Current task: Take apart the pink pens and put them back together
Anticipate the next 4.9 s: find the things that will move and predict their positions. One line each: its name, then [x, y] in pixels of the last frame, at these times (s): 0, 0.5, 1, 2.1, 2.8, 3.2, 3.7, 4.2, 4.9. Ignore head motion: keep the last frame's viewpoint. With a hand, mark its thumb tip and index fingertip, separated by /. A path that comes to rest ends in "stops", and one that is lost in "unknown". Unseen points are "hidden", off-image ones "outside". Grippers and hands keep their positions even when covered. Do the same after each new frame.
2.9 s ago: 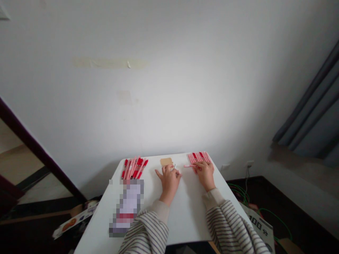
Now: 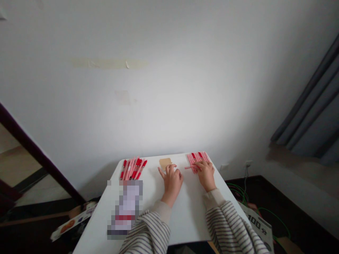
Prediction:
pink pen upper barrel with red end: [190, 167] [191, 171] [187, 177] [186, 173] stops
thin white pen refill: hidden hidden [174, 168] [175, 169] [174, 169] [178, 168] [180, 171] [182, 170] [182, 167]
left hand: [180, 175]/[181, 176] [179, 175]/[179, 174] [172, 173]/[172, 172] [173, 173]/[171, 175] [173, 173]/[171, 175] [174, 172]/[173, 172] [177, 173]/[176, 172] [174, 172]/[173, 170] [171, 170]/[170, 170]
right hand: [196, 166]/[193, 164] [195, 168]/[191, 167] [190, 172]/[186, 174] [186, 170]/[183, 169] [192, 171]/[187, 168] [190, 169]/[187, 164] [187, 171]/[184, 169] [189, 169]/[186, 168] [191, 167]/[189, 167]

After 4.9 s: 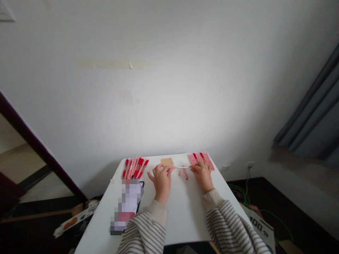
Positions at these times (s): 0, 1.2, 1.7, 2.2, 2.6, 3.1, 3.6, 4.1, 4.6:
thin white pen refill: [182, 167] [183, 165] [181, 170] [181, 170] [182, 168] [182, 167] [181, 171] [175, 167] [175, 170]
left hand: [171, 170]/[170, 169] [166, 173]/[164, 172] [172, 173]/[171, 168] [172, 173]/[173, 172] [170, 174]/[170, 174] [171, 175]/[171, 175] [175, 174]/[175, 172] [171, 173]/[172, 173] [173, 178]/[173, 176]

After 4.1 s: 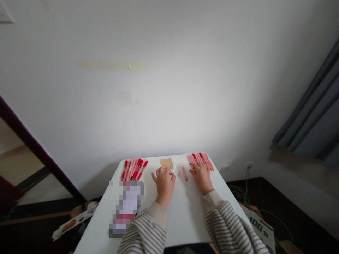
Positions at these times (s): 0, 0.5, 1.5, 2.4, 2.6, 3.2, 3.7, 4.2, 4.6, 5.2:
left hand: [171, 174]/[172, 174] [173, 179]/[172, 177] [173, 183]/[166, 172] [175, 184]/[166, 172] [175, 184]/[166, 172] [174, 184]/[167, 171] [179, 176]/[178, 173] stops
right hand: [192, 169]/[190, 164] [192, 170]/[190, 165] [191, 173]/[187, 167] [186, 176]/[180, 171] [185, 175]/[179, 172] [187, 169]/[186, 169] [188, 168]/[186, 168] [187, 170]/[185, 168] stops

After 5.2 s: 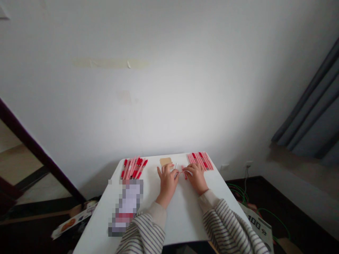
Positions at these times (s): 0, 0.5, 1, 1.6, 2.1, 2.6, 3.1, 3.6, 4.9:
pink pen upper barrel with red end: [184, 173] [184, 173] [184, 173] [184, 173] [183, 177] [185, 170] [183, 171] [181, 172] [187, 166]

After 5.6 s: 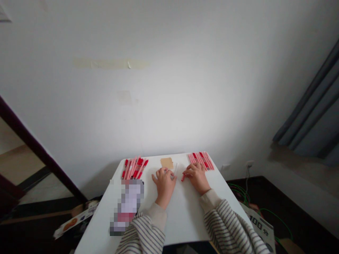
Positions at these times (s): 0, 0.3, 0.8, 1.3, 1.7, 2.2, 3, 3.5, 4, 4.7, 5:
thin white pen refill: [176, 170] [176, 170] [177, 171] [179, 173] [180, 174] [178, 172] [178, 171] [178, 172] [178, 172] [183, 169] [185, 169]
left hand: [174, 178]/[173, 176] [175, 178]/[174, 178] [173, 178]/[174, 179] [176, 175]/[177, 175] [177, 176]/[177, 175] [173, 177]/[172, 175] [173, 174]/[173, 173] [174, 174]/[175, 173] [174, 173]/[175, 172] [167, 173]/[165, 173] [168, 172]/[167, 173]

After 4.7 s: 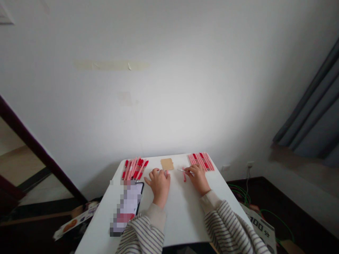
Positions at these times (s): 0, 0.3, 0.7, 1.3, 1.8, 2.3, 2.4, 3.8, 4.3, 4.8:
pink pen upper barrel with red end: [184, 175] [184, 175] [184, 175] [184, 175] [184, 175] [184, 175] [184, 175] [186, 168] [188, 167] [184, 171]
pink pen lower barrel: [163, 171] [164, 171] [171, 172] [173, 174] [174, 174] [175, 175] [174, 174] [170, 172] [171, 172] [174, 173]
left hand: [166, 173]/[165, 174] [168, 172]/[167, 173] [172, 172]/[171, 172] [173, 173]/[173, 172] [175, 174]/[175, 173] [176, 174]/[176, 174] [174, 174]/[175, 173] [169, 172]/[169, 171] [170, 173]/[170, 171] [172, 173]/[173, 172]

